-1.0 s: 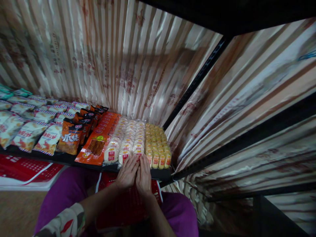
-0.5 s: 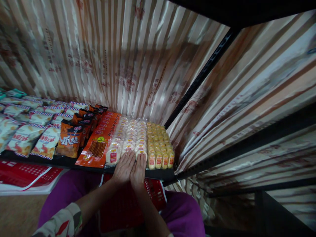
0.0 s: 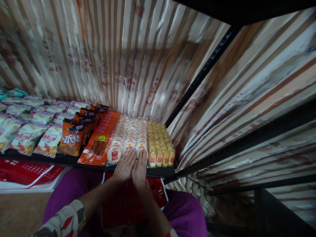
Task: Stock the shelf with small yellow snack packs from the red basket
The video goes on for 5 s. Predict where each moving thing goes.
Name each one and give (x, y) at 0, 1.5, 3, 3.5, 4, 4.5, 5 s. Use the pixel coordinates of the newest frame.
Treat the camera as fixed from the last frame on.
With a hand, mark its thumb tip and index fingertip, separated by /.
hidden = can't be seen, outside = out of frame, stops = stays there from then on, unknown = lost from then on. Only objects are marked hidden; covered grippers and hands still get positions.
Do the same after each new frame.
left hand: (134, 164)/(137, 155) (126, 153)/(125, 143) (146, 171)/(150, 163) (150, 171)/(153, 164) stops
right hand: (137, 162)/(140, 152) (131, 153)/(136, 144) (149, 175)/(153, 163) (150, 176)/(153, 165) (158, 175)/(159, 165) (158, 172)/(159, 162) (162, 170)/(165, 160)

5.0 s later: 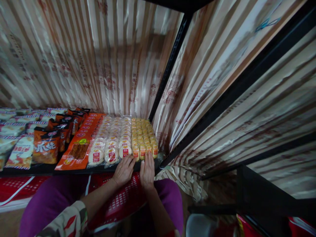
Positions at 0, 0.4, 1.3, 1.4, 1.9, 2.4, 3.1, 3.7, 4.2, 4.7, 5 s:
left hand: (131, 167)/(136, 159) (132, 166)/(138, 159) (148, 164)/(152, 156) stops
right hand: (143, 163)/(146, 153) (143, 163)/(147, 153) (152, 159)/(157, 150) (151, 159)/(155, 150) (149, 160)/(153, 151) stops

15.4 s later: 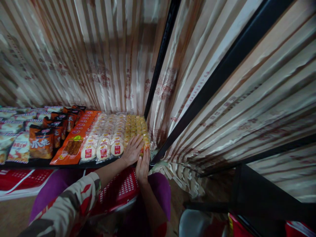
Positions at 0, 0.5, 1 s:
left hand: (141, 151)/(144, 143) (148, 146)/(151, 141) (147, 145)/(149, 142)

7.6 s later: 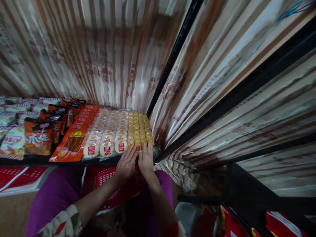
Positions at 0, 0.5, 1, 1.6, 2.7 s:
left hand: (132, 162)/(137, 153) (136, 159)/(138, 150) (136, 156)/(137, 146) (118, 155)/(121, 145) (130, 151)/(130, 144)
right hand: (142, 151)/(143, 143) (144, 154)/(149, 144) (142, 147)/(147, 139) (120, 149)/(121, 138) (138, 153)/(143, 146)

